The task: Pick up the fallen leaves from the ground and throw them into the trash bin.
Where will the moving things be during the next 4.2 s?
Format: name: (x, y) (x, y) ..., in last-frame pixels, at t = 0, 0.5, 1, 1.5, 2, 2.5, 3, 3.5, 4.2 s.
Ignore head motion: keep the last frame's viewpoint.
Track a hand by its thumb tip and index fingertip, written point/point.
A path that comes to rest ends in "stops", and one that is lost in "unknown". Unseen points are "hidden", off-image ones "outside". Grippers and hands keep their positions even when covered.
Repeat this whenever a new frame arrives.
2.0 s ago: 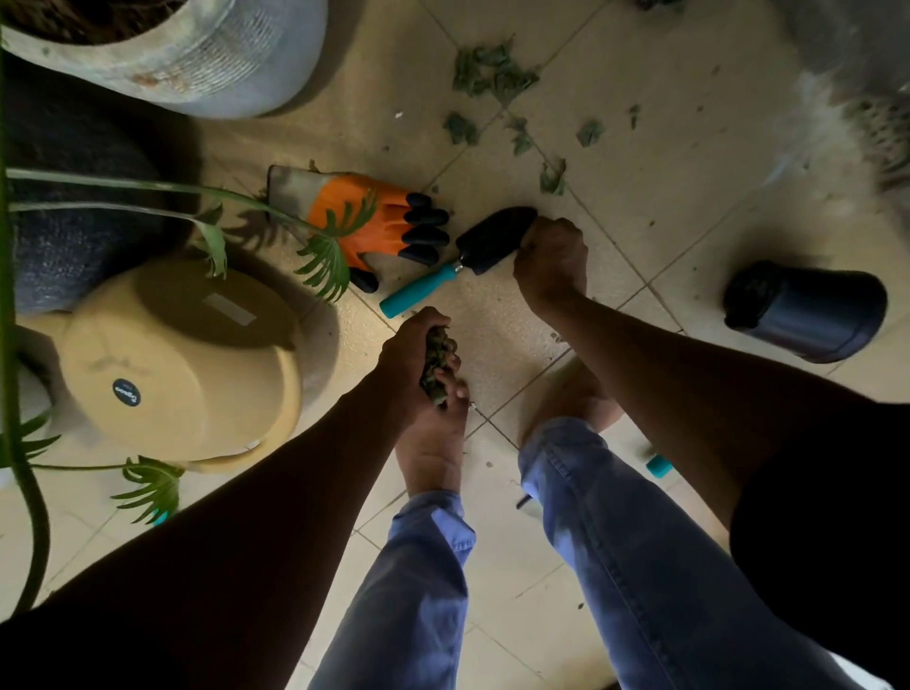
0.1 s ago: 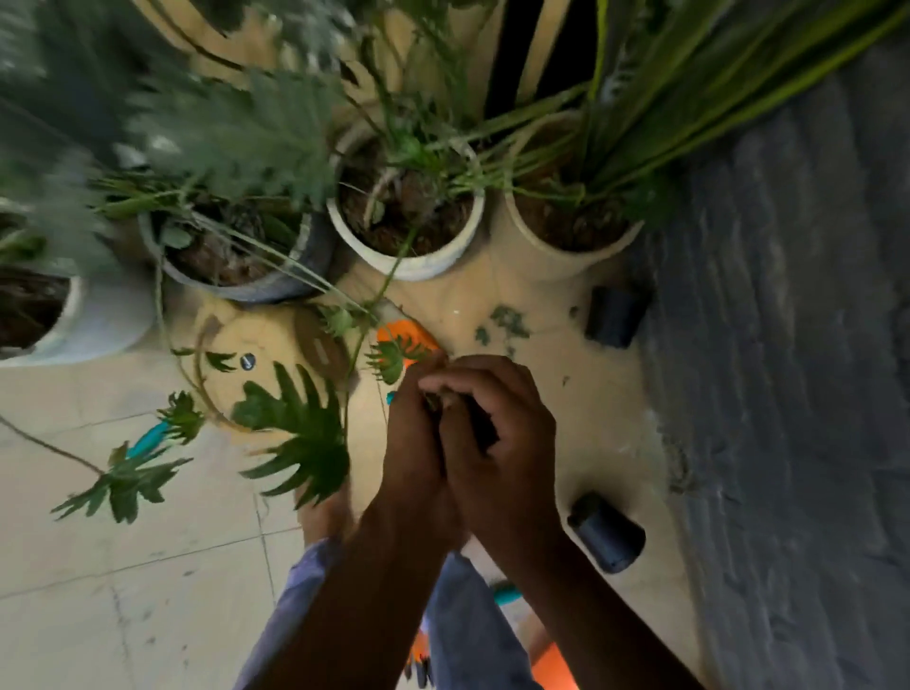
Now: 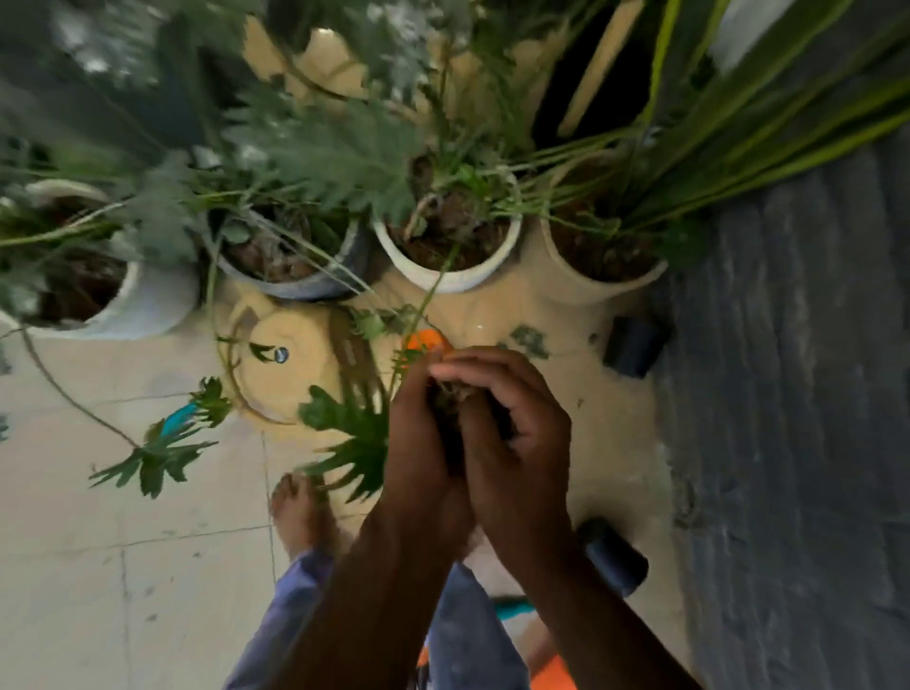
large bunch of green leaves: (455, 408) outside outside outside outside outside outside hidden hidden
left hand: (450, 366)/(480, 363) outside outside outside outside outside outside outside outside
right hand: (478, 391)/(442, 369) outside outside outside outside outside outside outside outside

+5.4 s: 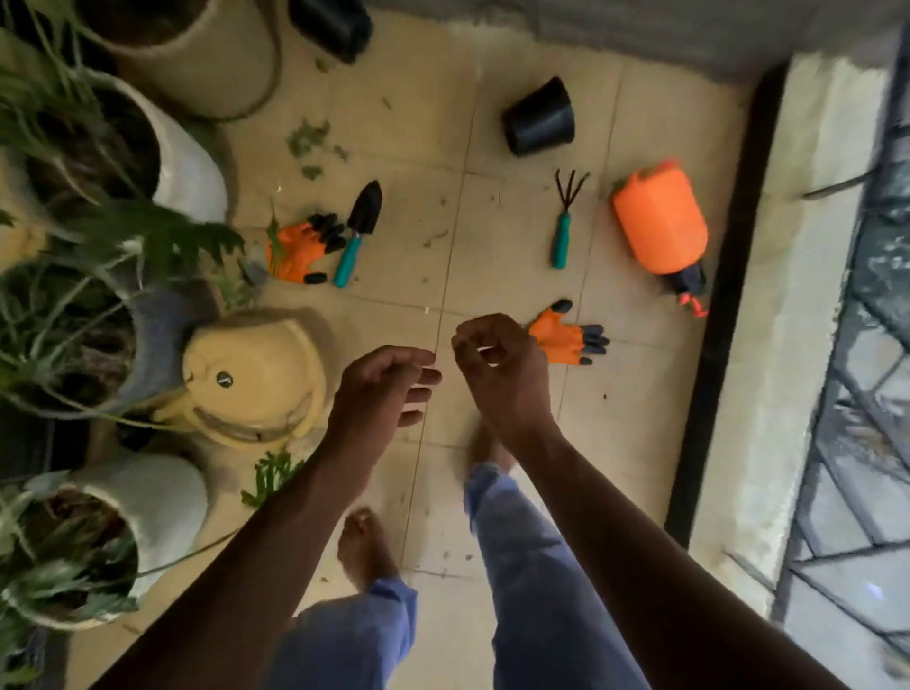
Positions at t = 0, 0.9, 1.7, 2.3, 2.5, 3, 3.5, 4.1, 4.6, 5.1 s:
small bunch of green leaf scraps: (309, 141) (309, 141) (309, 141) (309, 141) (297, 145) (318, 149) (338, 153) (336, 134) (334, 144) (330, 157)
left hand: (414, 361)/(436, 358) (315, 112)/(325, 102) (350, 96)/(356, 82) (320, 103)/(324, 86) (316, 103)/(321, 88) (315, 109)/(323, 96) (322, 113)/(330, 102) (305, 139)/(329, 140) (313, 129)/(310, 105) (316, 140)/(309, 133)
right hand: (462, 340)/(458, 335) (370, 119)/(366, 117) (371, 101)/(365, 103) (335, 118)/(303, 86) (324, 149)/(303, 128) (334, 151)/(323, 147) (358, 149)/(341, 153) (339, 128)/(333, 123) (338, 141)/(317, 136) (321, 71)/(312, 83)

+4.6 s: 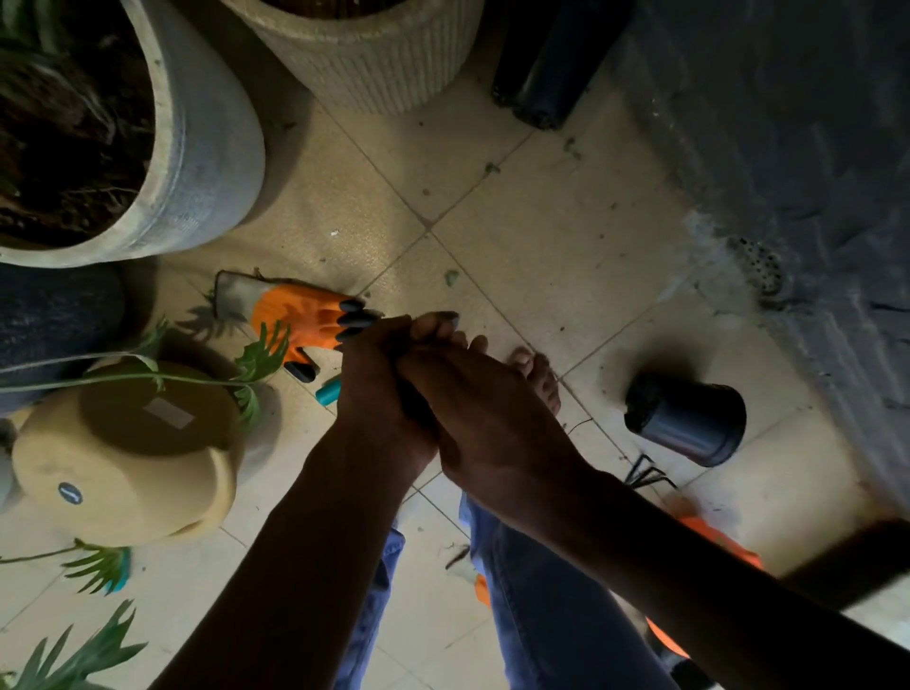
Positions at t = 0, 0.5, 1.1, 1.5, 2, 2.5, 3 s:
small bunch of green leaf scraps: (437, 326) (415, 384) (428, 363) (424, 375) (434, 379) (428, 386) (427, 393)
left hand: (421, 324)/(438, 335) (415, 324)/(410, 333) (432, 300)/(420, 326) (429, 310)/(416, 339) (440, 318)/(432, 347) (434, 323)/(422, 352) (433, 327)/(423, 358)
right hand: (438, 415)/(415, 376) (496, 298)/(469, 301) (487, 221)/(497, 162) (470, 239)/(480, 198) (469, 272)/(471, 221) (449, 280)/(447, 240) (459, 284)/(461, 271)

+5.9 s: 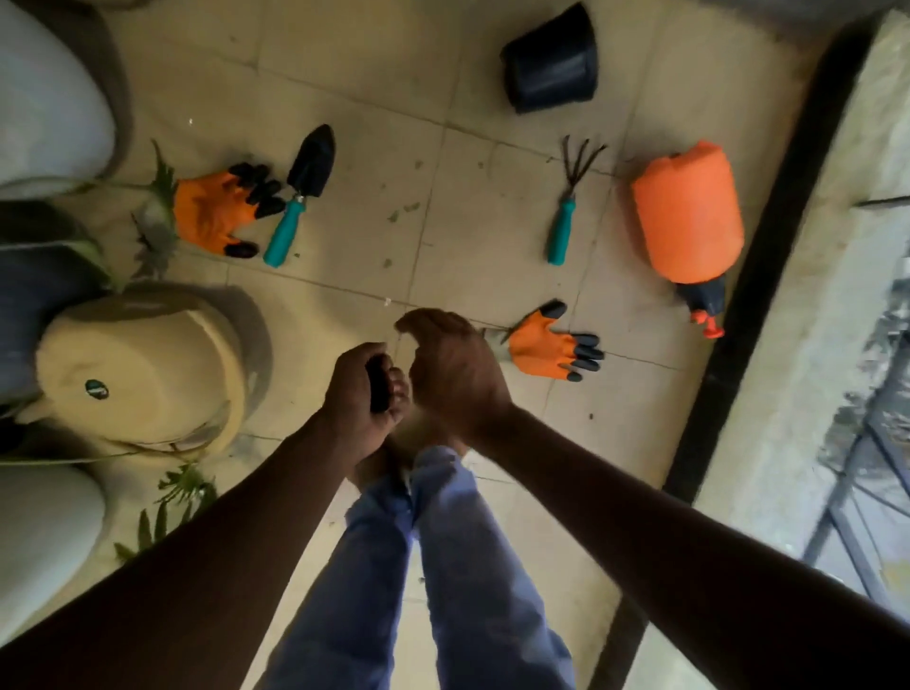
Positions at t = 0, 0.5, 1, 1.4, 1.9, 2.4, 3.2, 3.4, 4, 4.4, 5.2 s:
small bunch of green leaf scraps: (378, 384) (330, 369) (330, 378) (330, 381) (333, 380) (324, 388) (242, 600) outside outside outside outside
left hand: (388, 348)/(385, 362) (332, 342)/(327, 356) (330, 351)/(325, 364) (330, 354)/(323, 368) (332, 354)/(327, 368) (321, 363)/(315, 378) (210, 565)/(187, 609) (210, 689)/outside outside outside outside
right hand: (425, 360)/(404, 328) (395, 244)/(396, 199) (387, 268)/(384, 247) (396, 260)/(389, 257) (398, 305)/(384, 298) (391, 308)/(384, 309) (205, 666)/(214, 660) outside outside outside (217, 669)/(213, 670)

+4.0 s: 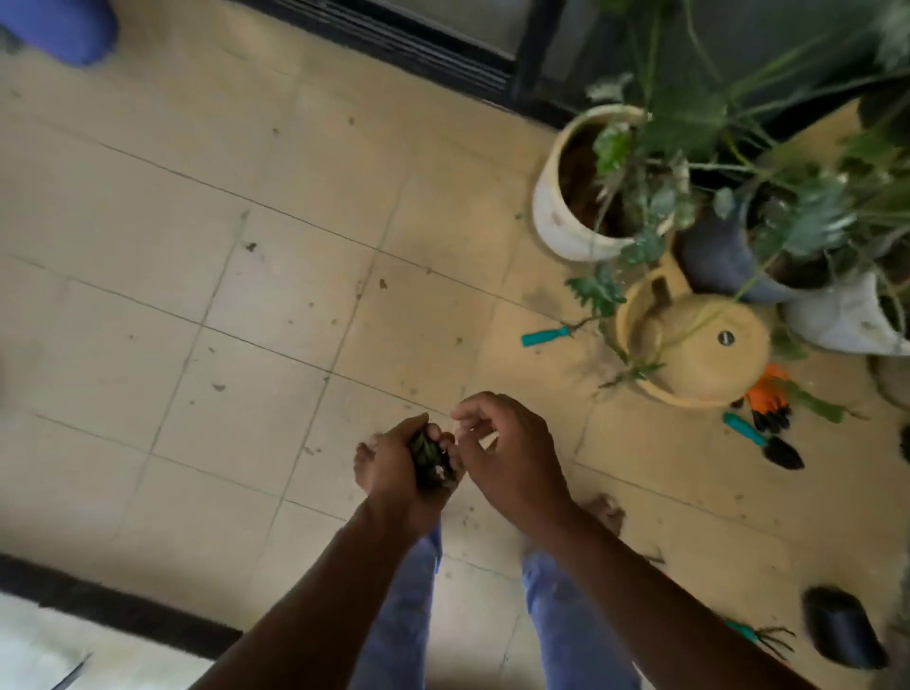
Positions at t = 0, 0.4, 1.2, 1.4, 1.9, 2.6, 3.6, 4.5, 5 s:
small bunch of green leaf scraps: (429, 458) (351, 401) (364, 352) (355, 340) (297, 308) (187, 278) (133, 239) outside outside
left hand: (435, 422)/(433, 437) (351, 371)/(348, 382) (362, 332)/(359, 335) (352, 319)/(349, 323) (290, 286)/(284, 287) (181, 259)/(172, 258) (120, 220)/(107, 209) outside outside
right hand: (463, 434)/(454, 421) (462, 366)/(459, 358) (417, 314)/(416, 310) (388, 283)/(383, 274) (358, 277)/(359, 275) (256, 254)/(245, 244) (95, 206)/(85, 200) outside outside

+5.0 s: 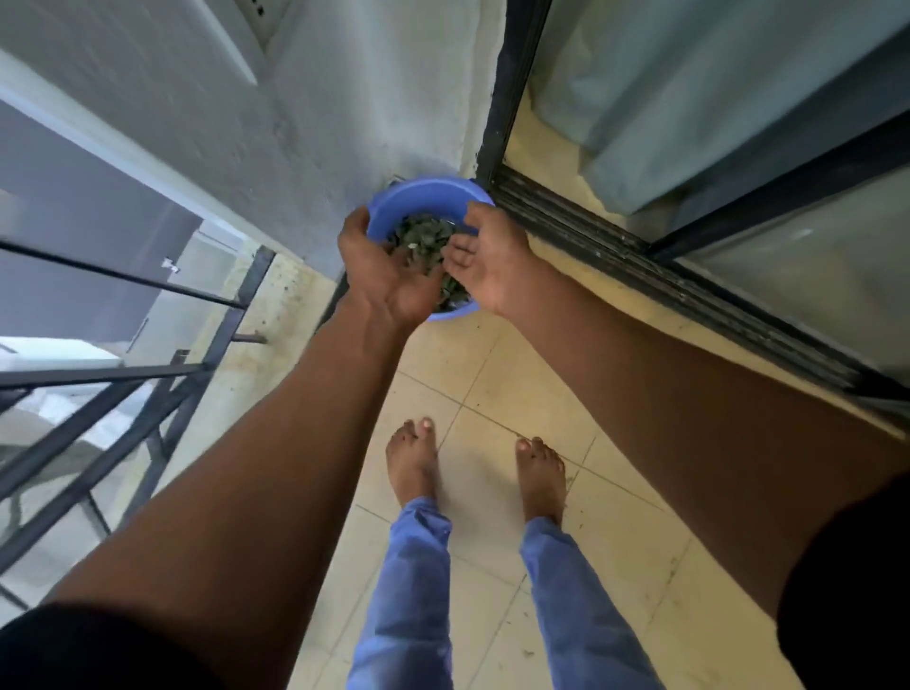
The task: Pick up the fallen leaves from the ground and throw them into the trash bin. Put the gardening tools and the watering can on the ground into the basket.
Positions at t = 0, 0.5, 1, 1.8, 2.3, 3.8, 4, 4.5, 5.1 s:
left hand: (393, 299)/(426, 305) (511, 408)/(534, 406) (702, 649)/(722, 663) outside outside outside outside outside outside
right hand: (462, 212)/(458, 222) (540, 399)/(526, 389) (784, 674)/(777, 653) outside outside outside outside outside outside

